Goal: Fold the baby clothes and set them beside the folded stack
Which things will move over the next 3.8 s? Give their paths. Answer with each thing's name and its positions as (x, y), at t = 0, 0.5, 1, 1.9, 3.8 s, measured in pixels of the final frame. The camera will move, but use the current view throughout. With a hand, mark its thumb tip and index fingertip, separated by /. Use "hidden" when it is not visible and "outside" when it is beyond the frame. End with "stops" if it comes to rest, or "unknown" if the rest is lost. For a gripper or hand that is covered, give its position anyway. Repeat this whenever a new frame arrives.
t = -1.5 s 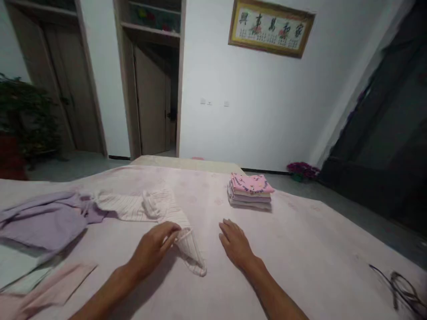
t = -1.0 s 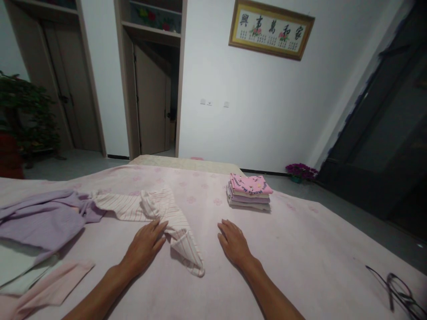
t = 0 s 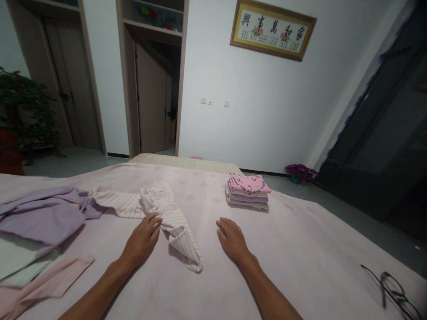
white pink-striped baby pants: (161, 207) (161, 207) (175, 205) (190, 216) (206, 250)
left hand: (158, 228)/(162, 220) (153, 217)/(154, 209) (191, 233)/(197, 219) (148, 228)/(154, 225) (155, 224)/(151, 222)
right hand: (220, 231)/(217, 223) (221, 231)/(217, 223) (224, 226)/(219, 221) (217, 208)/(214, 206) unknown

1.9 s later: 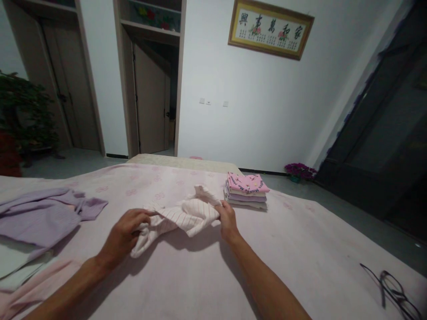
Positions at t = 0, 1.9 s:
white pink-striped baby pants: (187, 217) (203, 251)
left hand: (143, 229)/(150, 226) (151, 225)/(148, 222)

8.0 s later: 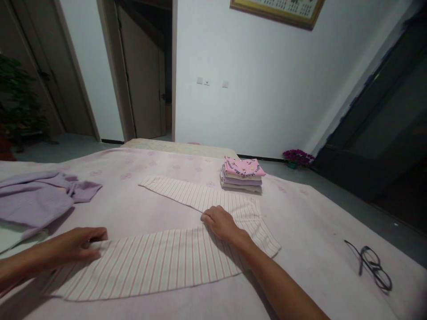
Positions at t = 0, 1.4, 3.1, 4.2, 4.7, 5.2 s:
white pink-striped baby pants: (195, 246) (200, 237) (203, 235) (206, 232) (203, 231) (187, 235)
left hand: (98, 252)/(98, 248) (142, 264)/(154, 236) (138, 210)/(141, 204) unknown
right hand: (205, 219)/(205, 224) (245, 230)/(251, 217) (228, 207)/(228, 200) (244, 201)/(246, 196) (252, 201)/(252, 200) (266, 215)/(260, 209)

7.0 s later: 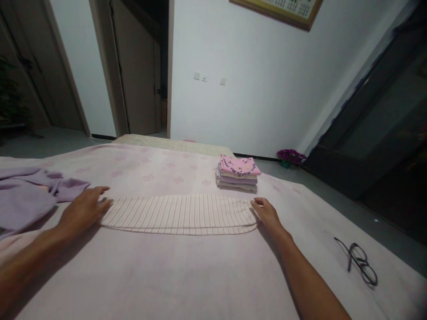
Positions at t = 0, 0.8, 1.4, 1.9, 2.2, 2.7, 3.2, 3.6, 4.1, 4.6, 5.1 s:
right hand: (252, 202)/(253, 201) (244, 224)/(238, 225) (253, 230)/(245, 229) (265, 213)/(256, 208) (240, 215)/(237, 202) (237, 218)/(238, 207) unknown

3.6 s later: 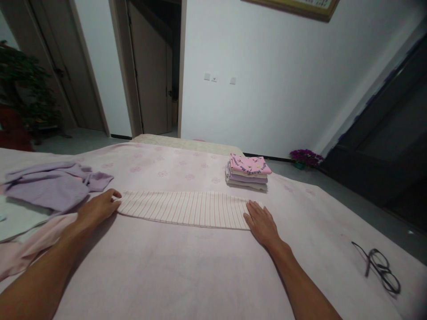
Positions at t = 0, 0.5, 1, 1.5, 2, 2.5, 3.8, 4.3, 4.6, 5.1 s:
left hand: (119, 201)/(119, 198) (165, 200)/(168, 192) (174, 214)/(176, 199) (160, 210)/(161, 195) (158, 208)/(158, 194) (134, 193)/(135, 188) (132, 192)/(123, 197) (127, 185)/(125, 196) (126, 188)/(124, 199) (126, 192)/(119, 201)
right hand: (247, 215)/(247, 205) (246, 215)/(247, 205) (238, 212)/(236, 203) (241, 208)/(246, 198) (229, 205)/(230, 194) (226, 205)/(230, 195) (212, 213)/(210, 198) (197, 227)/(194, 210) unknown

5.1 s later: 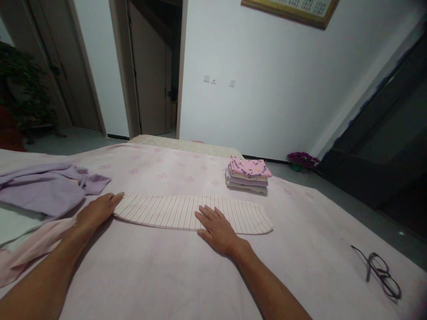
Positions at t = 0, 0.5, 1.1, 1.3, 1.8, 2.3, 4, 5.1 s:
white pink-striped baby pants: (191, 212) (201, 210) (216, 207) (219, 206) (218, 210) (226, 212) (227, 217) (198, 212)

